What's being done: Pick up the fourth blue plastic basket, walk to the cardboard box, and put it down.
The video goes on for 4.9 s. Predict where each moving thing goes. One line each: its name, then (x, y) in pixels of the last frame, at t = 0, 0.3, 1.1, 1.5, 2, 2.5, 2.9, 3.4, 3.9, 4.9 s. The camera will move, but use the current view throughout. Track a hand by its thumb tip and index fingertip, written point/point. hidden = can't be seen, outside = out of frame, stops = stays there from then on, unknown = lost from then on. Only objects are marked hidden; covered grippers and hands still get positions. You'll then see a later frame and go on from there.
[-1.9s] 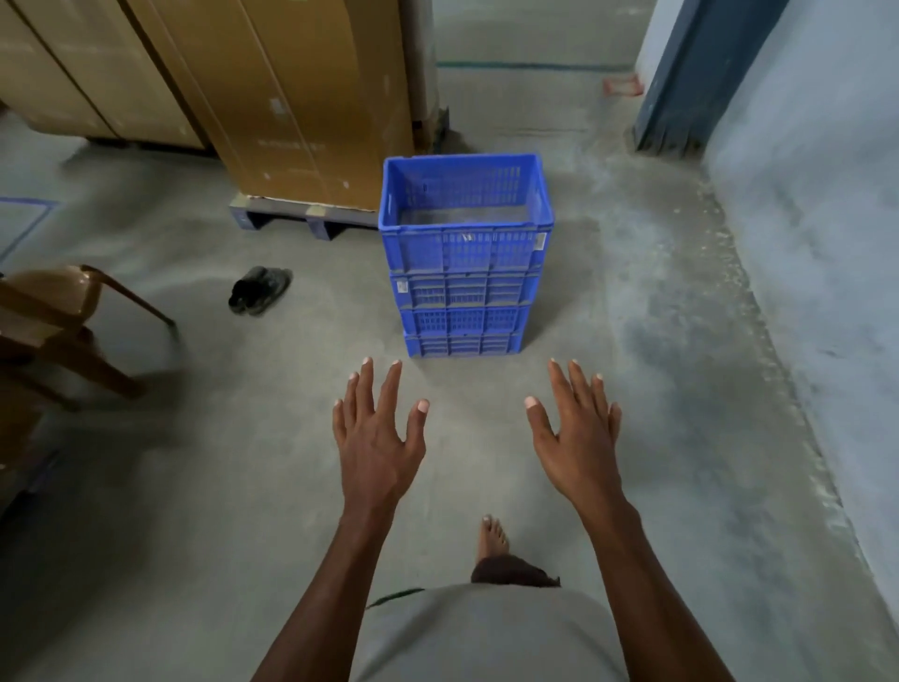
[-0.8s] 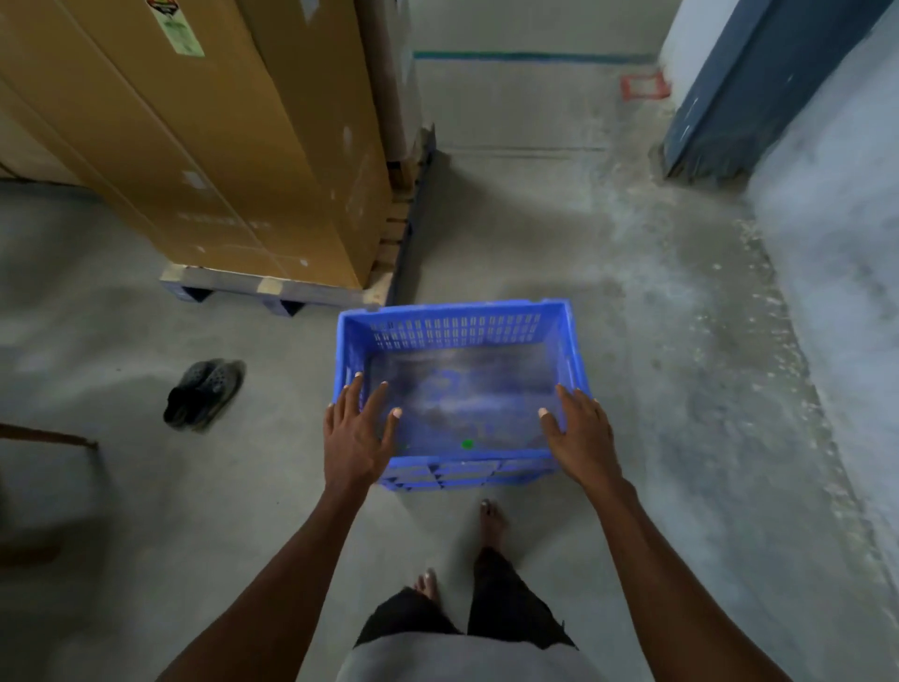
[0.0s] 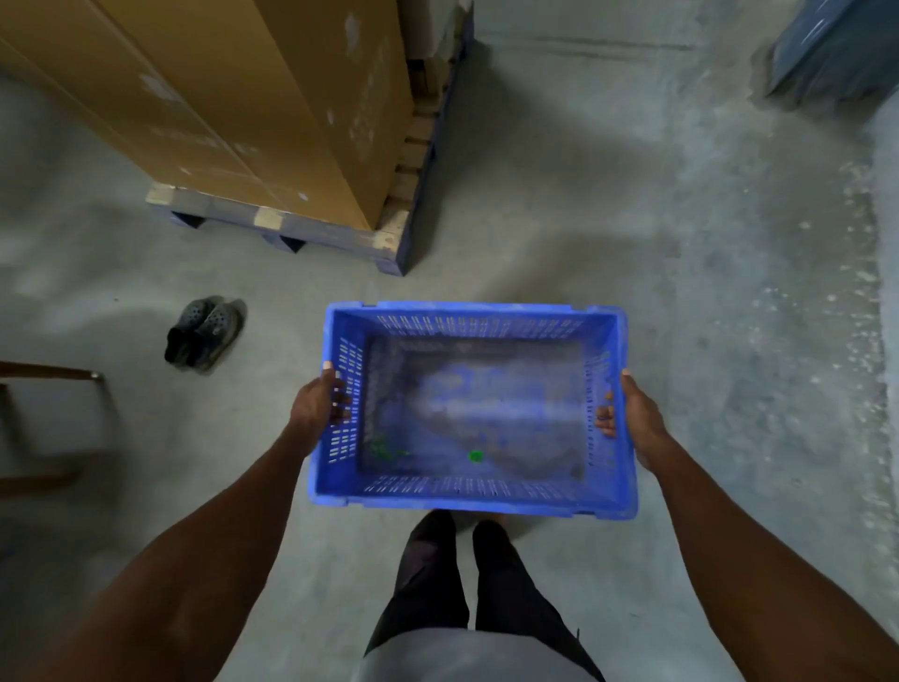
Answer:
blue plastic basket with green spots: (475, 408) (478, 408) (575, 472) outside outside outside hidden hidden hidden hidden
left hand: (330, 362)/(347, 388) (329, 351)/(347, 385) (407, 261)/(399, 312) outside/(823, 594) unknown
right hand: (622, 373)/(606, 399) (624, 365)/(606, 400) outside/(842, 617) outside unknown

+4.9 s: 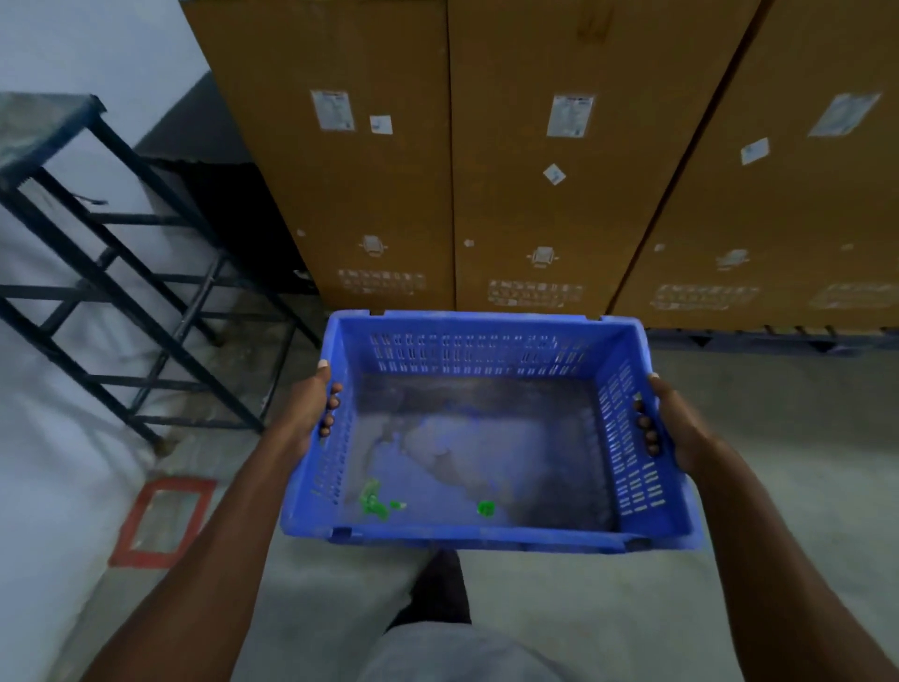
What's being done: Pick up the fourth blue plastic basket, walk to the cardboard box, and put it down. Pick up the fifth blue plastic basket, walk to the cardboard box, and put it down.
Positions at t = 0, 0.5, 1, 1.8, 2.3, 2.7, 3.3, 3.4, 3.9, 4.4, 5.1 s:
blue plastic basket with green spots: (489, 433) (476, 346) (480, 345) (483, 336) (477, 344) (469, 350) (476, 350) (479, 351) (460, 358) stops
left hand: (325, 361)/(339, 391) (365, 314)/(379, 331) (379, 318)/(391, 334) (382, 310)/(394, 329) (374, 319)/(385, 333) (371, 327)/(373, 341) (382, 329)/(383, 342) (383, 330)/(383, 343) (391, 320)/(372, 313) (384, 325)/(355, 305) outside
right hand: (649, 374)/(642, 412) (588, 326)/(582, 350) (579, 327)/(571, 350) (582, 319)/(572, 340) (576, 324)/(566, 346) (566, 323)/(559, 345) (579, 328)/(568, 347) (581, 329)/(569, 348) (563, 328)/(583, 334) (494, 299)/(505, 273) outside

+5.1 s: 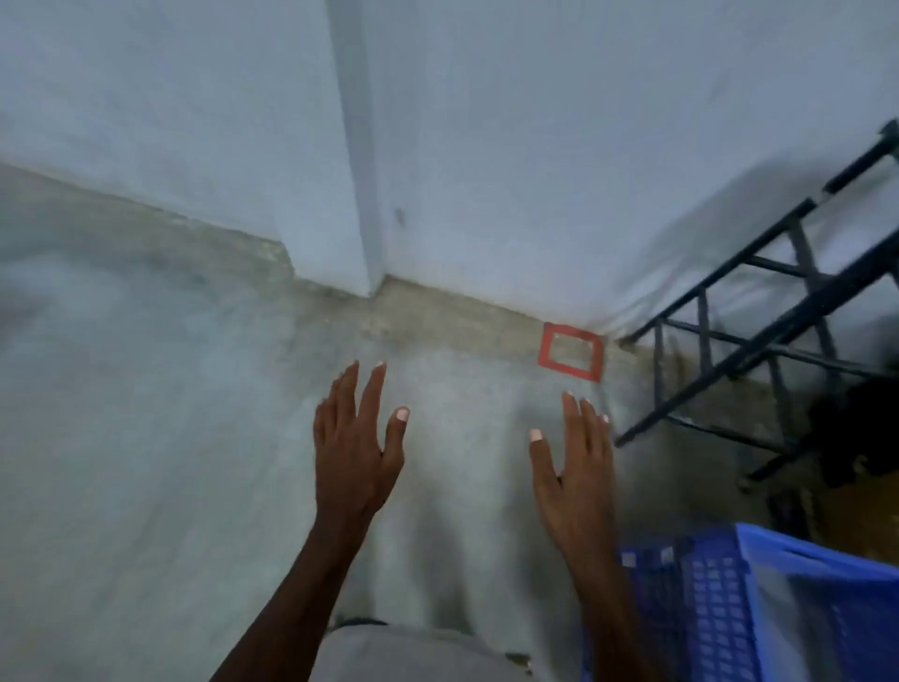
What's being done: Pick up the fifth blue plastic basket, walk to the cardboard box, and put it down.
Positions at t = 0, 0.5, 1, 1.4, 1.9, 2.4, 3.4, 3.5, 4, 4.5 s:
left hand: (399, 411)/(379, 368) outside outside outside outside outside outside outside outside outside
right hand: (540, 435)/(567, 397) (3, 366)/(31, 318) outside outside outside outside outside outside outside outside

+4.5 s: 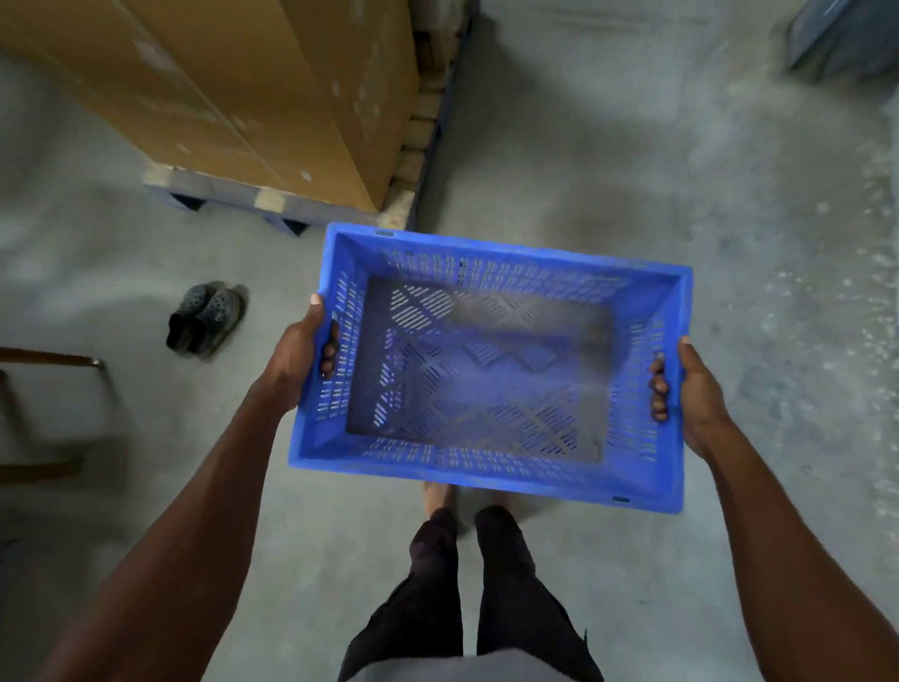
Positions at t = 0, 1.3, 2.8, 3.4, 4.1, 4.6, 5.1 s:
blue plastic basket with lattice bottom: (494, 367) outside hidden hidden hidden hidden hidden
left hand: (322, 294)/(335, 336) outside unknown

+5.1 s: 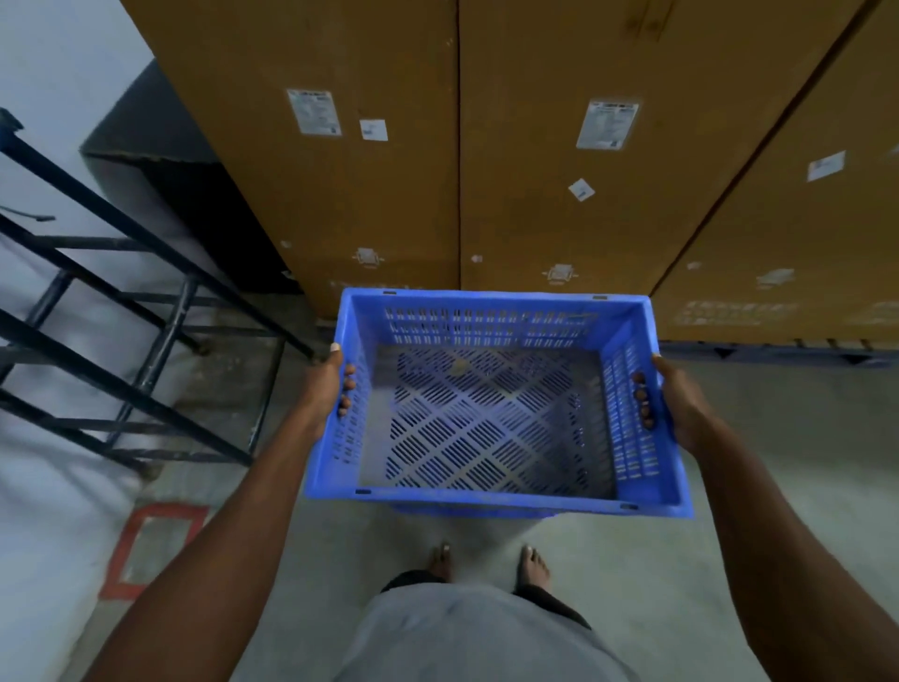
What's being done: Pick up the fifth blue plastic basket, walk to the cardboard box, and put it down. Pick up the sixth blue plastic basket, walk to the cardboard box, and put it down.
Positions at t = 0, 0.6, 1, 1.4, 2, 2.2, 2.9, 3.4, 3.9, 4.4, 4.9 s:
blue plastic basket with lattice bottom: (496, 404) (500, 387) (502, 389) (503, 390) (513, 397) (513, 397) (513, 397) hidden hidden hidden hidden
left hand: (338, 342)/(356, 373) (348, 330)/(366, 359) (348, 339)/(361, 359) (359, 342)/(353, 355) (372, 382)/(336, 350) (354, 455)/(303, 432) outside unknown
right hand: (651, 357)/(636, 386) (643, 341)/(631, 367) (648, 345)/(629, 372) (645, 346)/(637, 377) (536, 351)/(557, 310) (484, 388)/(490, 338) outside unknown

